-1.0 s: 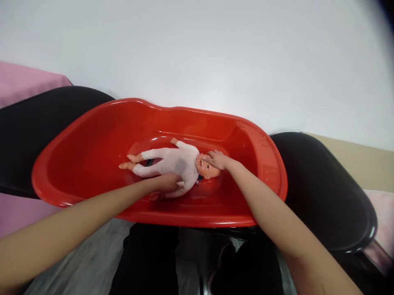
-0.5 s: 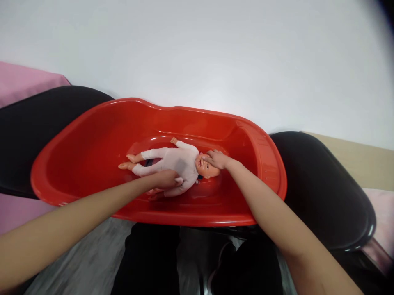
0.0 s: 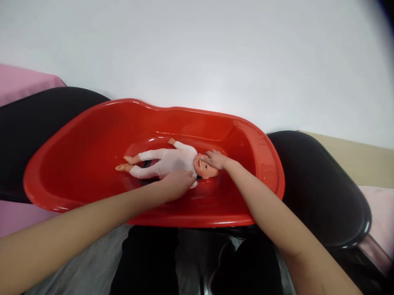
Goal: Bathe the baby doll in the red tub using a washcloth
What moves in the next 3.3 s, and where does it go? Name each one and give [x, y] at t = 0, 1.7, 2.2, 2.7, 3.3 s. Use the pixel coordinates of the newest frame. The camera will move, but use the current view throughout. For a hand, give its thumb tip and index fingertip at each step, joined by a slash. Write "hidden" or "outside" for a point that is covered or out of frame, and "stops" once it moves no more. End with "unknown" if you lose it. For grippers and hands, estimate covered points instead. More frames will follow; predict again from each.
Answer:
small white washcloth: hidden [188, 191] [197, 184] [208, 176] [199, 184]
right hand: [200, 156]/[204, 157] [199, 157]/[203, 157] [198, 156]/[202, 155] [204, 171]/[200, 163] [201, 185]/[198, 180]

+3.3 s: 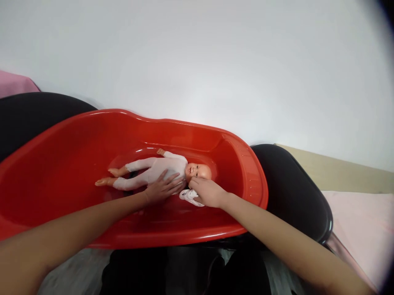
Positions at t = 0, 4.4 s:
baby doll with white body: [164, 170] [166, 157]
left hand: [171, 189]/[184, 187] [164, 151]/[168, 150]
right hand: [193, 198]/[190, 192] [171, 176]/[167, 179]

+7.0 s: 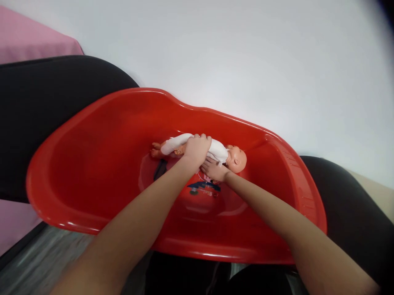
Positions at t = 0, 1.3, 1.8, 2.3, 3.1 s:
baby doll with white body: [204, 149] [203, 150] [203, 151] [205, 152] [202, 157]
small white washcloth: [206, 166] [227, 169] hidden hidden [230, 177]
left hand: [203, 144]/[206, 143] [204, 145]/[205, 143] [208, 148]/[211, 144] [203, 146]/[204, 145] [198, 163]/[199, 161]
right hand: [204, 170]/[202, 169] [228, 175]/[225, 174] unknown

